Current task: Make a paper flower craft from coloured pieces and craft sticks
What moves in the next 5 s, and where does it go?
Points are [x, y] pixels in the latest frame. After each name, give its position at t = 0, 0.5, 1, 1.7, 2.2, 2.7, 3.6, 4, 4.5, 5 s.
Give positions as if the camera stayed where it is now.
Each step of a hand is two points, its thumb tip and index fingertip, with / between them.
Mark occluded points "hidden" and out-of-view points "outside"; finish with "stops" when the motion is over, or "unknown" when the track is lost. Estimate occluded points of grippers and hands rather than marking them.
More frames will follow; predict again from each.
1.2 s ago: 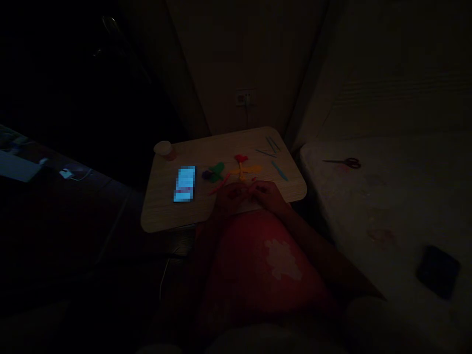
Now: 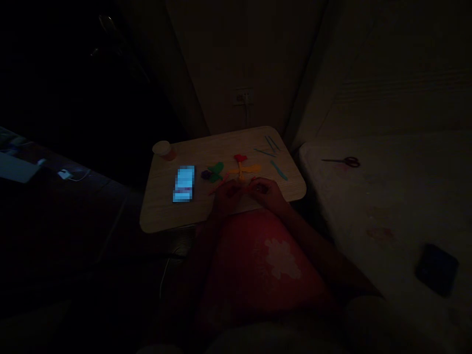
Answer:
small red paper piece: [245, 189] [245, 187] [243, 186] [243, 188] [236, 185] [244, 188] [237, 187] [240, 187] [245, 187] [245, 189]
right hand: [247, 193]/[249, 190] [249, 192]/[250, 191] [249, 188]/[252, 189] [246, 191]/[248, 193] [247, 191]/[249, 189] [246, 191]/[250, 187] [260, 175]/[260, 178] [254, 180]/[256, 186] [251, 187]/[249, 186] [244, 193]/[250, 195]

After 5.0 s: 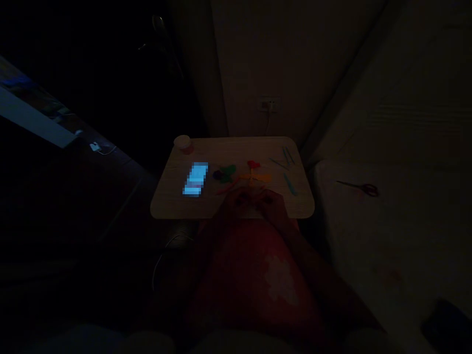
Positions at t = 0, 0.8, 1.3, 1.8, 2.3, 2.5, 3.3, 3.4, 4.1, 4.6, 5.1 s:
small red paper piece: [253, 196] [249, 198] [251, 197] [243, 195] [244, 197] stops
left hand: [252, 202]/[252, 201] [254, 201]/[252, 202] [253, 202]/[252, 196] [239, 195]/[239, 196] [241, 197]/[239, 204] [242, 198]/[240, 207] [246, 202]/[244, 201] [245, 200]/[243, 200] [242, 199]/[242, 204] [243, 198]/[241, 209] [242, 198]/[244, 205]
right hand: [251, 200]/[256, 202] [252, 199]/[250, 208] [253, 198]/[249, 205] [239, 193]/[245, 203] [242, 197]/[245, 203] [242, 201]/[243, 202] [245, 195]/[249, 208] [246, 195]/[249, 206] [244, 198]/[248, 207] [243, 203]/[244, 203] [250, 194]/[252, 206]

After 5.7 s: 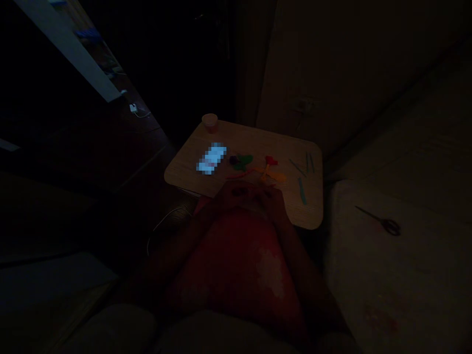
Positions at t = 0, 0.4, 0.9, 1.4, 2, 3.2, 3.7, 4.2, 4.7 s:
left hand: [254, 197]/[256, 190] [253, 193]/[253, 193] [252, 190]/[244, 199] [250, 190]/[246, 200] [252, 191]/[248, 198] [250, 191]/[249, 191] [252, 192]/[249, 193] [254, 193]/[253, 191] [252, 190]/[249, 190]

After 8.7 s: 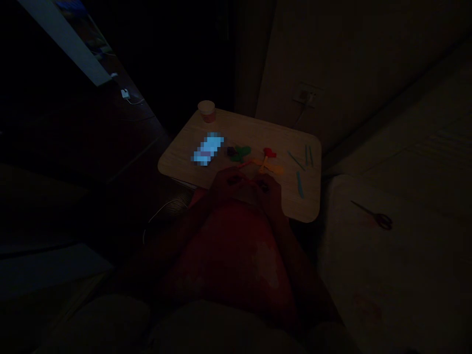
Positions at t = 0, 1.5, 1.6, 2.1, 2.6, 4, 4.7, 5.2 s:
right hand: [250, 182]/[252, 185] [256, 180]/[254, 179] [253, 183]/[251, 179] [251, 183]/[252, 182] [250, 183]/[249, 184] [276, 179]/[272, 177] [246, 183]/[243, 182] [241, 189]/[244, 181]

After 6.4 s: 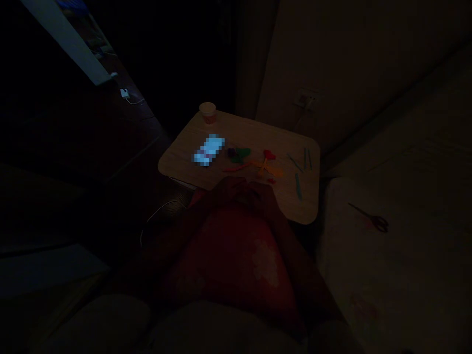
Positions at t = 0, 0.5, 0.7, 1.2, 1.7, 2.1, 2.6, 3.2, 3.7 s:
left hand: [248, 185]/[243, 194] [249, 182]/[247, 188] [250, 183]/[248, 189] [250, 186]/[249, 192] [248, 188]/[242, 196] [248, 185]/[244, 189] [247, 186]/[249, 184] [245, 186]/[244, 189] [242, 181]/[246, 183]
right hand: [245, 189]/[243, 196] [248, 186]/[246, 189] [248, 186]/[248, 190] [246, 185]/[247, 195] [247, 188]/[250, 197] [250, 183]/[246, 186] [248, 184]/[245, 185] [250, 184]/[247, 186] [257, 179]/[252, 177]

